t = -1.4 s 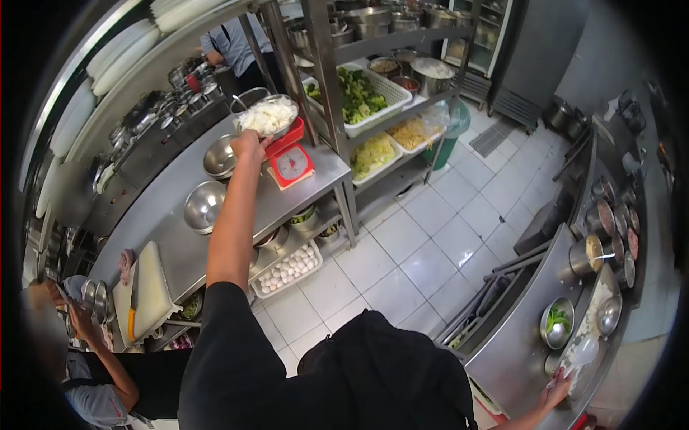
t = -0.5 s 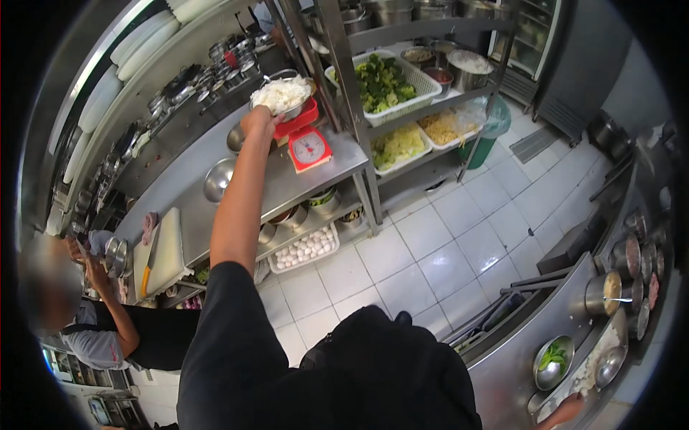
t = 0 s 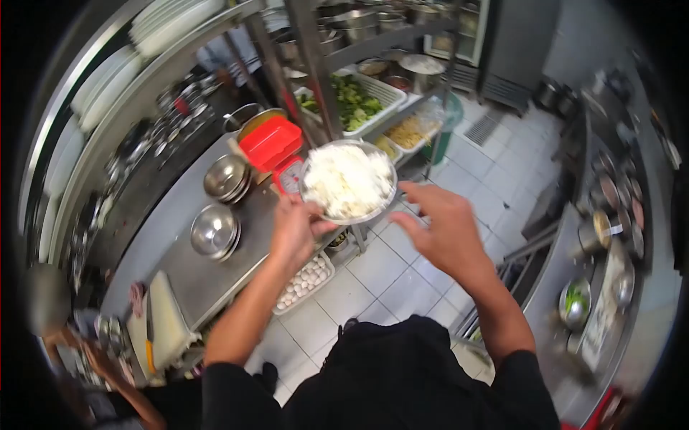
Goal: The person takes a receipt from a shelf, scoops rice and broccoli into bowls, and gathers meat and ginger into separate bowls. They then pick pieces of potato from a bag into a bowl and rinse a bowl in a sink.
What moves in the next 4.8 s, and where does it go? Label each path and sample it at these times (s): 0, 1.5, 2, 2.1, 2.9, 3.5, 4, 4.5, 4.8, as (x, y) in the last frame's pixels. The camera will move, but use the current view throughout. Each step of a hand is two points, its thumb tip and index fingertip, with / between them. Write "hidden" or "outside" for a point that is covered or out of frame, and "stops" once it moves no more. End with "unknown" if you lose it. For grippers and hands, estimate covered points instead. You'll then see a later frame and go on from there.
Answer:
steel bowl of white rice: (348, 181) (229, 243) (169, 248) (178, 228) (194, 196) stops
small steel bowl for meat: hidden hidden hidden hidden hidden (245, 273) (247, 289) (249, 309) (253, 304)
left hand: (319, 207)/(310, 200) (229, 278)/(220, 271) (172, 270)/(172, 269) (178, 246)/(178, 243) (236, 294)/(242, 298) (235, 279)/(233, 281) (224, 292)/(223, 290) (249, 317)/(247, 317) (253, 312)/(249, 312)
right hand: (402, 215)/(408, 193) (588, 264)/(592, 260) (429, 310)/(429, 307) (408, 306)/(407, 310) (347, 300)/(347, 303) (318, 316)/(319, 318) (257, 283)/(256, 276) (261, 280)/(262, 276) (262, 278)/(264, 274)

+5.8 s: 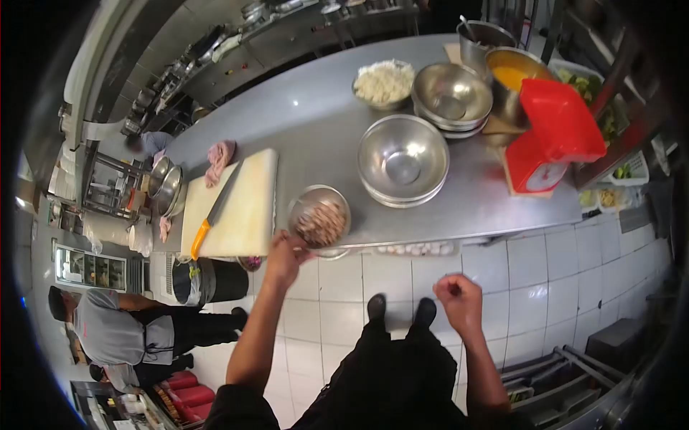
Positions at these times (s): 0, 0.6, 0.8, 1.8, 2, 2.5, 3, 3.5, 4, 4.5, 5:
small steel bowl for meat: (320, 216) (328, 105) stops
steel bowl for chopped greens: hidden hidden hidden (344, 203) (312, 223) (300, 248) (311, 253) (305, 255) (288, 265) stops
handful of meat pieces: (321, 224) (331, 110) stops
handful of pale chopped vegetables: hidden hidden hidden hidden hidden hidden hidden (297, 259) (280, 270) stops
left hand: (299, 242)/(298, 238) (310, 137)/(314, 138) (275, 245)/(293, 240) (299, 276)/(303, 279) (297, 237)/(293, 239) (297, 265)/(293, 265) (308, 267)/(305, 266) (302, 270)/(299, 269) (284, 280)/(282, 281) (285, 285)/(284, 285) (285, 285)/(282, 286)
right hand: (438, 289)/(442, 289) (449, 323)/(451, 322) (400, 313)/(402, 310) (346, 200)/(346, 198) (334, 213)/(334, 213) (344, 195)/(347, 193) (351, 197)/(356, 191) (305, 262)/(302, 252) (279, 255)/(282, 242) (291, 224)/(290, 216) (276, 265)/(275, 258)

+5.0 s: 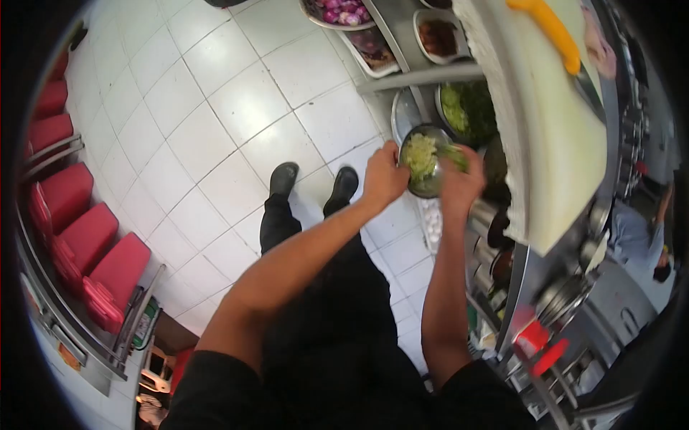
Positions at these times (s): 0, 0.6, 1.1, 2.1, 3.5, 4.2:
small steel bowl for meat: hidden (606, 231) (606, 231) (606, 231) (609, 207) hidden
steel bowl for chopped greens: (427, 160) (494, 398) (541, 370) (545, 395) (618, 228) (618, 228)
white plate: hidden hidden hidden hidden (592, 253) (598, 226)
handful of meat pieces: hidden (602, 229) (602, 229) (602, 229) (607, 206) hidden
handful of pale chopped vegetables: (420, 155) (487, 336) (547, 343) (557, 374) (582, 219) hidden
handful of chopped green vegetables: (453, 158) (453, 340) (523, 338) (533, 380) (597, 248) hidden
left hand: (399, 163)/(394, 159) (456, 344)/(462, 332) unknown
right hand: (447, 155)/(454, 145) (499, 379)/(520, 370) (536, 364)/(536, 355) (535, 395)/(540, 388) (606, 228)/(603, 222) (587, 267)/(586, 265)

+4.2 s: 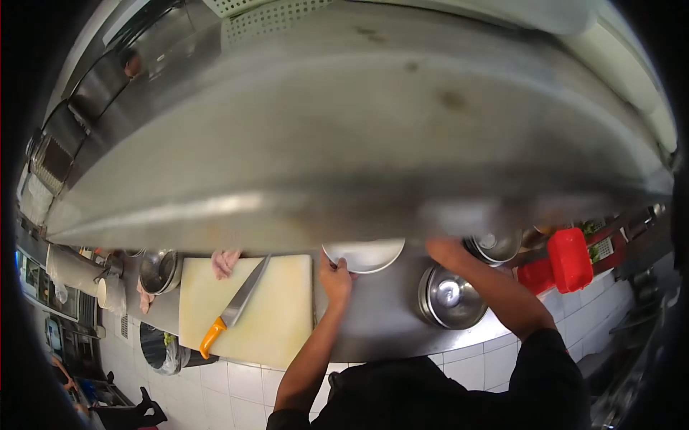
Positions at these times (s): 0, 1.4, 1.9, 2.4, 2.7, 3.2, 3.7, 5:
white plate: (363, 247) (398, 196) stops
steel mixing bowl for broccoli: (455, 296) (455, 296) (463, 288) (457, 291) (484, 301) (543, 386) (592, 334) (605, 306)
left hand: (345, 259)/(334, 248) (372, 264)/(369, 252) (229, 362)/(231, 349) (232, 380)/(235, 370) (349, 398)/(351, 383) (534, 381)/(530, 379) (582, 332)/(585, 325) (597, 315)/(593, 310)
right hand: (427, 239)/(428, 237) (470, 258)/(476, 256) (488, 305)/(494, 299) (494, 297)/(502, 295) (514, 311)/(513, 311) (556, 390)/(552, 389) (607, 275)/(612, 262) (614, 262)/(614, 253)

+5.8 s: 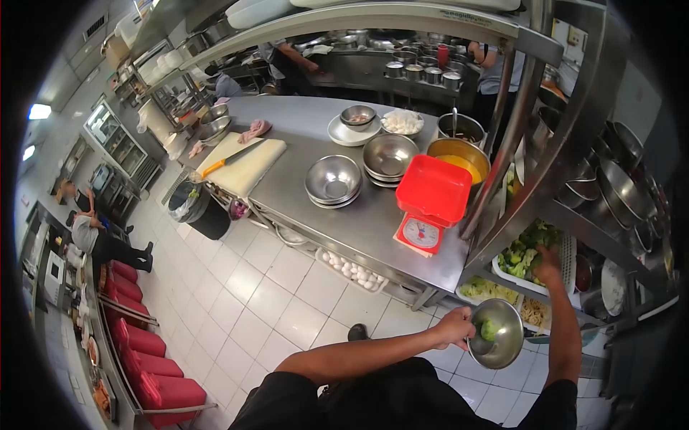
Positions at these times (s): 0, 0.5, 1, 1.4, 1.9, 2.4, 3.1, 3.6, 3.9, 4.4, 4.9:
steel mixing bowl for broccoli: (494, 333) (513, 327) (493, 336) (487, 323) (506, 321) (420, 229) (435, 179) (435, 178) (360, 145) (304, 134) (301, 119)
bunch of broccoli florets: (489, 329) (512, 322) (487, 338) (479, 327) (499, 326) (420, 234) (434, 184) (433, 182) (359, 149) (303, 135) (300, 118)
left hand: (475, 332)/(469, 323) (494, 326)/(494, 319) (470, 336)/(464, 328) (463, 326)/(458, 318) (485, 322)/(483, 313) (392, 242)/(386, 232) (419, 181)/(411, 188) (406, 187)/(398, 181) (323, 157)/(319, 152) (295, 137)/(294, 139) (331, 152)/(332, 150)
right hand: (536, 269)/(541, 245) (540, 309)/(547, 281) (496, 269)/(507, 245) (519, 257)/(518, 254) (505, 333)/(508, 316) (553, 279)/(555, 268) (536, 265)/(550, 247) (538, 262)/(548, 246) (559, 268)/(565, 259) (519, 312)/(526, 311) (557, 340)/(558, 343)

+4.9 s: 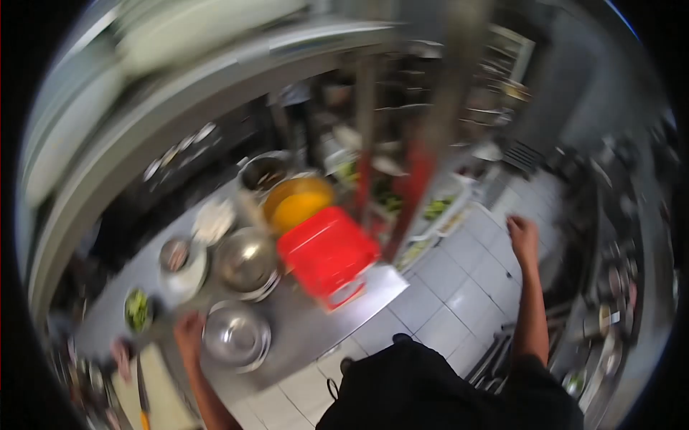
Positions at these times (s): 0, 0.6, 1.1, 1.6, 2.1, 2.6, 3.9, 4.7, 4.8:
steel mixing bowl for ginger: (235, 335) (229, 335) (272, 356) (463, 254) (487, 234) (291, 366) (159, 333) (159, 333) hidden
pinch of yellow ginger strips: hidden hidden hidden (514, 91) (517, 209) (313, 381) (166, 350) hidden hidden
left hand: (201, 318)/(198, 315) (193, 360)/(189, 361) (252, 416)/(247, 419) (445, 283)/(438, 280) (470, 250)/(461, 248) (294, 411)/(285, 415) (200, 341)/(192, 343) (191, 343)/(186, 344) (187, 348)/(180, 347)
right hand: (511, 221)/(511, 220) (516, 90)/(517, 86) (507, 74)/(510, 78) (515, 76)/(516, 76) (518, 189)/(514, 185) (422, 303)/(421, 300) (285, 371)/(281, 368) (459, 319)/(459, 317) (474, 312)/(473, 311)

